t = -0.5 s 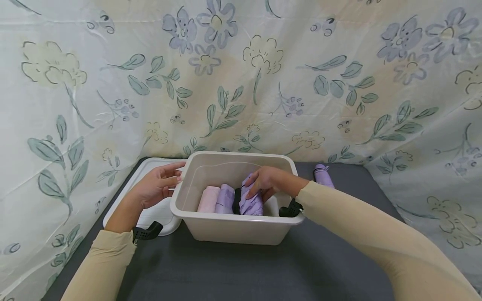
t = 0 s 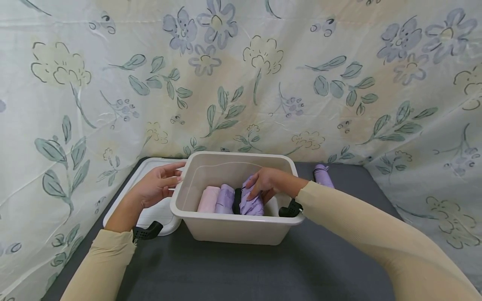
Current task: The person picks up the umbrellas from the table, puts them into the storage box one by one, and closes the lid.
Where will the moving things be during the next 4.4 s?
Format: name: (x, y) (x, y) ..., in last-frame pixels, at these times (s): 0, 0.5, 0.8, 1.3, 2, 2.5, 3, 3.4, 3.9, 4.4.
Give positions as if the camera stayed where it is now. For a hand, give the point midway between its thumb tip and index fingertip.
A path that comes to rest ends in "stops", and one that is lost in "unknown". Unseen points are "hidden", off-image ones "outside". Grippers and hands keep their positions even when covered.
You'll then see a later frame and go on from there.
lavender folded umbrella: (252, 198) (253, 200) (255, 202) (260, 204) stops
right hand: (248, 195) (249, 197) (250, 196) (253, 191) (257, 176) (267, 158) (284, 147) (303, 146) (327, 149) (329, 162)

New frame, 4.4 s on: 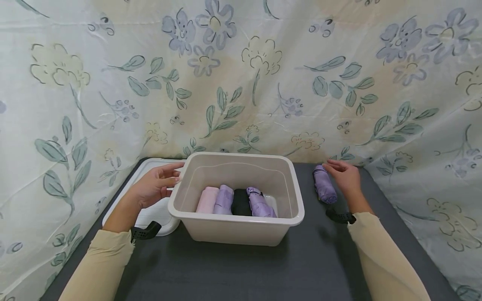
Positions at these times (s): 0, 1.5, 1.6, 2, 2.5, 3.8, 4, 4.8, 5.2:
right hand: (328, 162) (325, 178) (325, 178) (325, 179) (325, 179) (324, 180) (324, 180) (323, 181) (324, 184)

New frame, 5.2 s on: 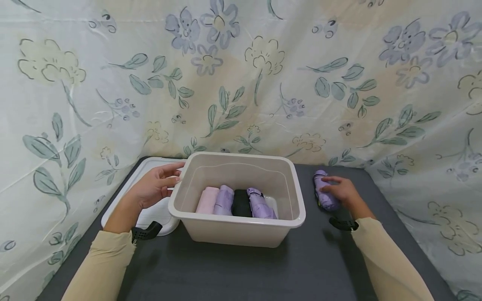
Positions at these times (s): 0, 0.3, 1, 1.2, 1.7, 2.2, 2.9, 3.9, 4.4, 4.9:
lavender folded umbrella with black stripes: (325, 190) (323, 191) (321, 187) (321, 185) (319, 179) (317, 172) (310, 166) (289, 169) (276, 176) (269, 181)
right hand: (325, 185) (321, 185) (318, 180) (317, 178) (314, 172) (313, 166) (306, 157) (284, 159) (269, 167) (260, 174)

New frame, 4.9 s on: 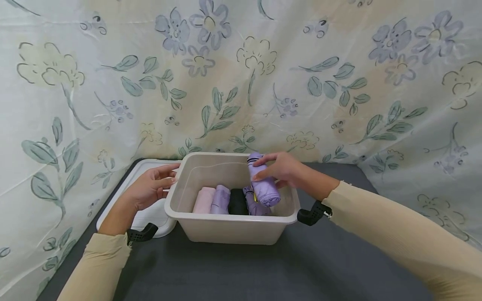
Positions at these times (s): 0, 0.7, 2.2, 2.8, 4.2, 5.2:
lavender folded umbrella with black stripes: (263, 180) (262, 190) (263, 199) (263, 199) (271, 203) (271, 203)
left hand: (181, 172) (181, 173) (181, 174) (181, 172) (167, 182) (160, 185)
right hand: (254, 173) (252, 181) (255, 192) (258, 195) (277, 175) (286, 222)

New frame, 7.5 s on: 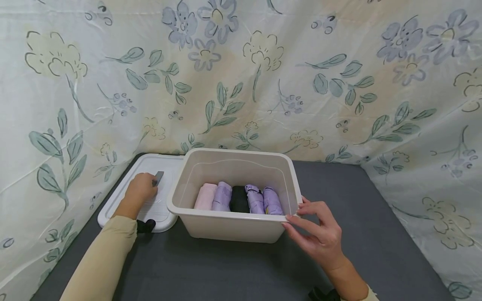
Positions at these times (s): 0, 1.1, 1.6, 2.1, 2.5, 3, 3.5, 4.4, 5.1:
white lid with gray handle: (148, 190) (148, 190) (148, 190) (148, 189) (147, 185) (146, 182) (144, 178) (152, 167) (170, 165)
left hand: (156, 185) (157, 185) (157, 184) (158, 183) (155, 178) (150, 176) (146, 173) (152, 163) (168, 160)

